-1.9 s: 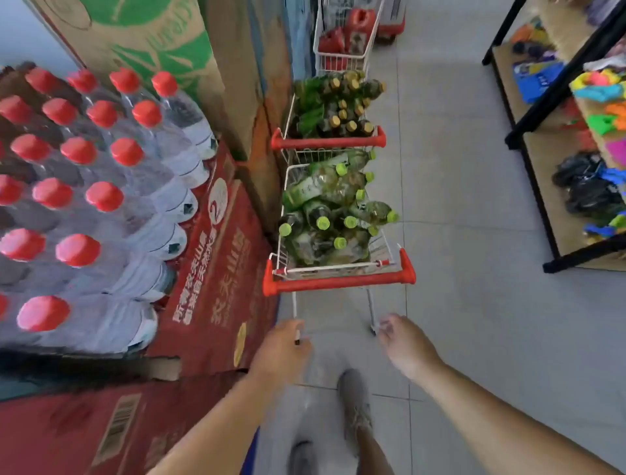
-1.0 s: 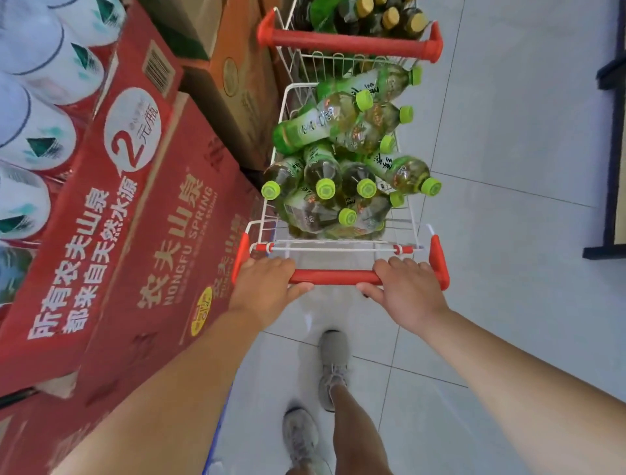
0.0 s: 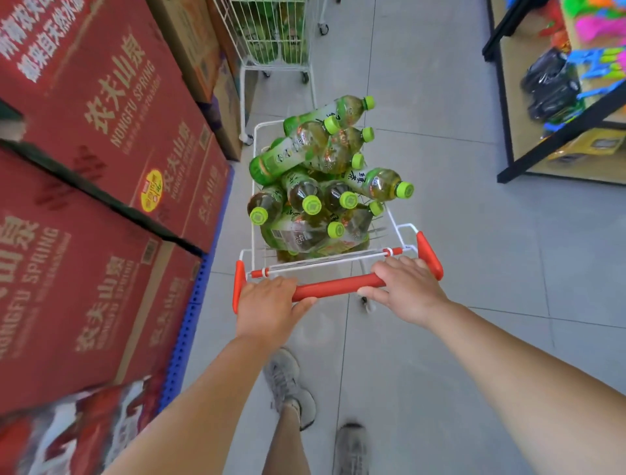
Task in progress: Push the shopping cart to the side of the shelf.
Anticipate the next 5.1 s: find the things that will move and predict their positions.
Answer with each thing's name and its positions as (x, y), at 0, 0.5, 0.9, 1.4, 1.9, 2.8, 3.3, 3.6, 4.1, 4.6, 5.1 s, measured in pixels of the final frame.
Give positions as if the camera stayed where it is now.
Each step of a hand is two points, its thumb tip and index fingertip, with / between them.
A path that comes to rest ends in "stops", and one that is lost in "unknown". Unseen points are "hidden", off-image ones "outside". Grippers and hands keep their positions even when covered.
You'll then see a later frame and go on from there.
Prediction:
small shopping cart with red handle: (328, 215) (400, 378) outside outside outside outside outside hidden hidden hidden hidden
left hand: (313, 297)/(293, 298) outside outside outside outside unknown
right hand: (359, 287)/(379, 282) outside/(454, 456) outside outside outside unknown

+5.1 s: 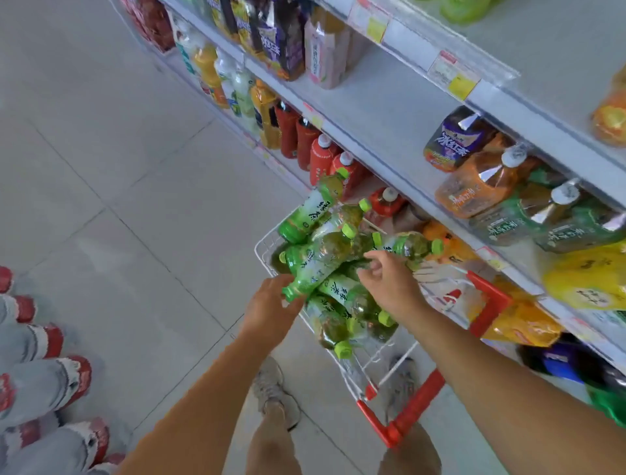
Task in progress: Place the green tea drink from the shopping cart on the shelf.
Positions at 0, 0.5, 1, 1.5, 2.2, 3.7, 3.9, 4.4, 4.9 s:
green tea bottle with green cap: (328, 323) (328, 323) (328, 323) (325, 310) (375, 263) outside outside outside outside
green tea bottle with green cap: (319, 262) (318, 256) (310, 234) (307, 222) (334, 181) outside outside outside outside
left hand: (303, 294)/(295, 276) (304, 275)/(302, 246) (303, 263)/(310, 236) (290, 248)/(305, 227) (324, 213)/(336, 188) outside outside outside outside
right hand: (356, 267)/(364, 252) (312, 244)/(353, 239) (330, 223)/(347, 210) (356, 295)/(372, 323) (364, 245)/(412, 262) outside outside outside outside

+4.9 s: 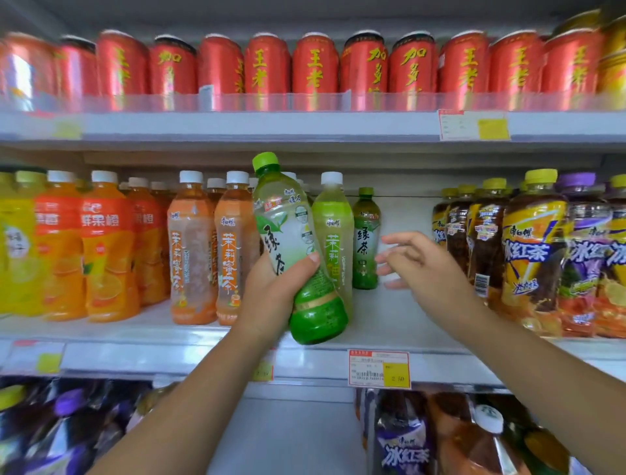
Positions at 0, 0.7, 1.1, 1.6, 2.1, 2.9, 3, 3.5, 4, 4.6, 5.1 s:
green tea bottle with green cap: (296, 250) (395, 246) (406, 245) (397, 239) (393, 233) stops
green tea bottle with green cap: outside outside outside outside outside outside outside outside outside (418, 224) (385, 251)
green tea bottle with green cap: hidden hidden hidden hidden hidden outside outside outside outside (293, 301) (291, 307)
left hand: (320, 263)/(315, 242) (344, 295)/(336, 301) (342, 328)/(315, 336) (339, 329)/(308, 336) (332, 323)/(321, 313) outside outside outside outside (307, 278)/(302, 262) (299, 274)/(298, 268)
right hand: (384, 254)/(376, 241) (388, 295)/(406, 243) (395, 283)/(407, 259) (390, 267)/(407, 253) (406, 260)/(405, 241) outside outside outside outside (410, 212)/(439, 149) (382, 229)/(405, 210)

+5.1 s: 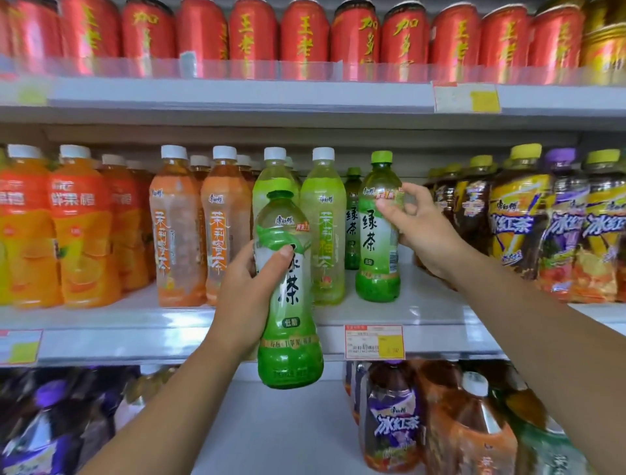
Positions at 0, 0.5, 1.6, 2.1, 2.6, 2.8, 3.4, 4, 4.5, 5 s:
green tea bottle with green cap: (379, 227) (366, 223) (356, 222) stops
green tea bottle with green cap: (287, 284) (289, 290) (336, 260) (392, 217) (402, 222) (396, 222) (398, 236) stops
left hand: (294, 250)/(293, 245) (293, 257)/(298, 245) (352, 246)/(339, 217) (338, 298)/(328, 280) (337, 308)/(318, 307) (337, 307)/(319, 307) (330, 309)/(322, 288) outside outside outside
right hand: (374, 206)/(395, 187) (359, 235)/(371, 226) (356, 286)/(358, 244) (382, 247)/(397, 213) (389, 236)/(416, 222) (384, 250)/(397, 230) (413, 254)/(412, 233) outside outside outside/(510, 452)

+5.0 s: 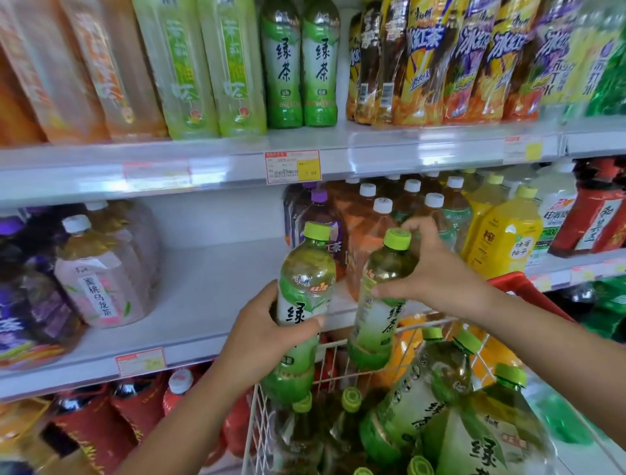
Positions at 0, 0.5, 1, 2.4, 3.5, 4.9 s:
green tea bottle with green cap: (381, 300) outside (297, 48) hidden (278, 47) (278, 47)
green tea bottle with green cap: (300, 313) (181, 76) (192, 96) (277, 22) (331, 55) (330, 42)
left hand: (325, 321)/(315, 290) (209, 81)/(202, 73) (211, 88)/(210, 82) (318, 48)/(287, 9) (259, 134)/(242, 143) (423, 414)/(413, 353)
right hand: (371, 289)/(395, 234) outside (267, 1)/outside (254, 96)/(287, 60) (319, 94)/(343, 75) (417, 366)/(409, 329)

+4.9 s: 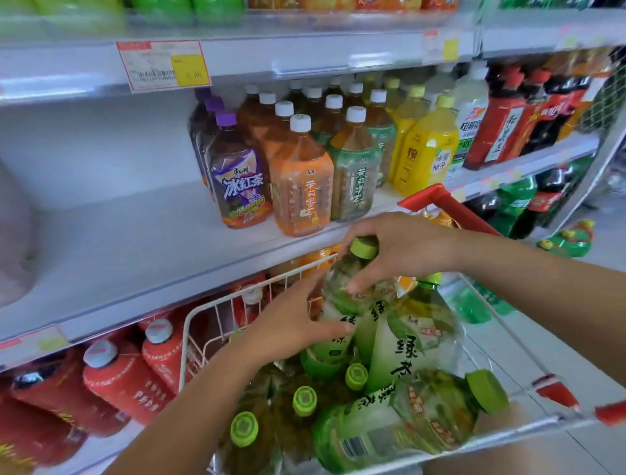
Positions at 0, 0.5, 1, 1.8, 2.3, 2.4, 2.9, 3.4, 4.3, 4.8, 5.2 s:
green tea bottle with green cap: (338, 309) (297, 291) (331, 308) (268, 284) (207, 207) (156, 138) outside outside outside outside outside
green tea bottle with green cap: (377, 311) (377, 311) (377, 311) (309, 265) (289, 193) (249, 79) outside outside outside outside outside
left hand: (355, 329)/(343, 276) (325, 313)/(311, 273) (357, 337)/(350, 292) (287, 289)/(283, 255) (239, 220)/(227, 176) (197, 158)/(183, 113) outside outside outside (113, 41)/(84, 16) (114, 44)/(87, 16)
right hand: (345, 287)/(337, 253) (394, 316)/(372, 304) (429, 452)/(399, 365) (313, 256)/(319, 222) (287, 203)/(305, 154) (260, 120)/(271, 43) outside outside outside outside outside

